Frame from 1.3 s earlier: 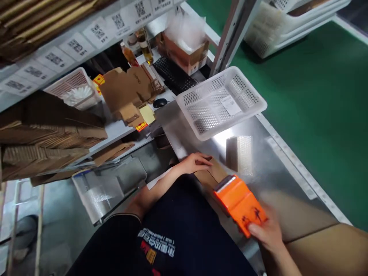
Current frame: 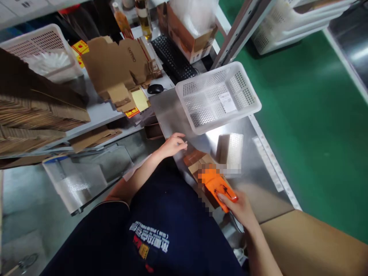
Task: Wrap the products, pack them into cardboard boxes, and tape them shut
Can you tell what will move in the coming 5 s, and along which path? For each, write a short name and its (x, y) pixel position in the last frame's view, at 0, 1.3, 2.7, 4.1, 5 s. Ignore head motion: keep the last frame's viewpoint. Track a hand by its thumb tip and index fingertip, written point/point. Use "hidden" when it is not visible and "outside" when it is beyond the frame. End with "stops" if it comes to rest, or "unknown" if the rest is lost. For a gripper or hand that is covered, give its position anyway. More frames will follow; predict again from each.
small brown cardboard box: (200, 170) (203, 173) (198, 163) hidden (199, 166)
orange tape dispenser: (217, 186) (217, 187) (218, 198) (255, 186) (251, 187)
bubble-wrapped product: (230, 152) (230, 152) (230, 152) (230, 152) (220, 164)
left hand: (187, 144)/(187, 149) (191, 163)/(198, 151) (189, 182)/(203, 168) unknown
right hand: (217, 193)/(225, 203) (218, 195)/(224, 202) (218, 205)/(219, 208) (254, 183)/(254, 185) (224, 187)/(240, 166)

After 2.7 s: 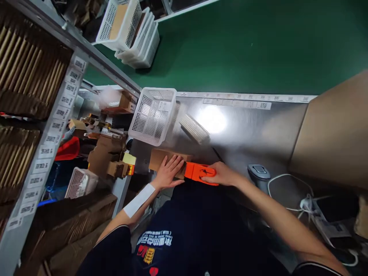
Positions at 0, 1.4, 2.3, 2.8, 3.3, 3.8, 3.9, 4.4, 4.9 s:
small brown cardboard box: (169, 163) hidden (180, 163) (184, 160) (185, 162) (184, 162) (186, 161) (183, 162) (184, 164)
orange tape dispenser: (201, 173) (235, 132) (234, 136) stops
bubble-wrapped product: (194, 129) (194, 129) (168, 153) (178, 160) (175, 163) (180, 164) stops
right hand: (204, 179)/(213, 180) (230, 132)/(238, 131) (177, 164)/(175, 142) (186, 169)/(179, 152) (176, 168)/(176, 166) (203, 162)/(204, 151) (201, 163)/(202, 151) (191, 163)/(204, 143) (206, 174)/(196, 162)

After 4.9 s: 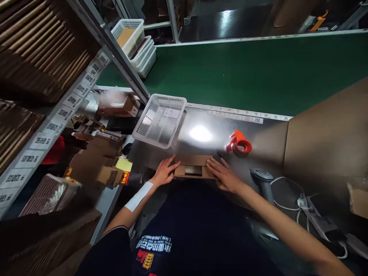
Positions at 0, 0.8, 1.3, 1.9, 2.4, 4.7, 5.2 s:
orange tape dispenser: (239, 143) (238, 142) (221, 153) (194, 170) (195, 171) (197, 173) (198, 171)
left hand: (172, 174)/(179, 163) (181, 163)/(180, 159) (185, 161)/(186, 157) (185, 160)/(188, 158) (183, 158)/(187, 166) unknown
right hand: (215, 179)/(206, 165) (228, 148)/(235, 148) unknown

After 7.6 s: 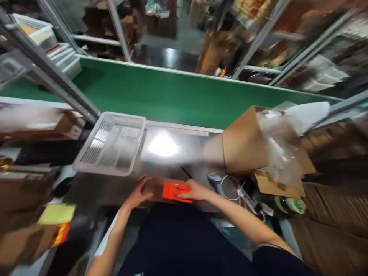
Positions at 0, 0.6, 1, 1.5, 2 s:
small brown cardboard box: (160, 189) (148, 189) (150, 189) (155, 189) (161, 190)
orange tape dispenser: (177, 192) (180, 195) (191, 197) (189, 178) (187, 161)
left hand: (151, 195)/(150, 182) (157, 206)/(164, 192) (153, 202)/(160, 192) (167, 197)/(173, 197) (159, 197)/(175, 190)
right hand: (176, 199)/(186, 199) (184, 202)/(190, 201) (191, 202)/(197, 203) unknown

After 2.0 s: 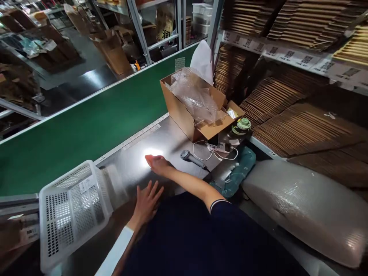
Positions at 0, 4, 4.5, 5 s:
small brown cardboard box: (144, 203) hidden (135, 181) (135, 181)
orange tape dispenser: (151, 160) (162, 153) stops
white shipping label: (87, 184) hidden hidden (159, 187)

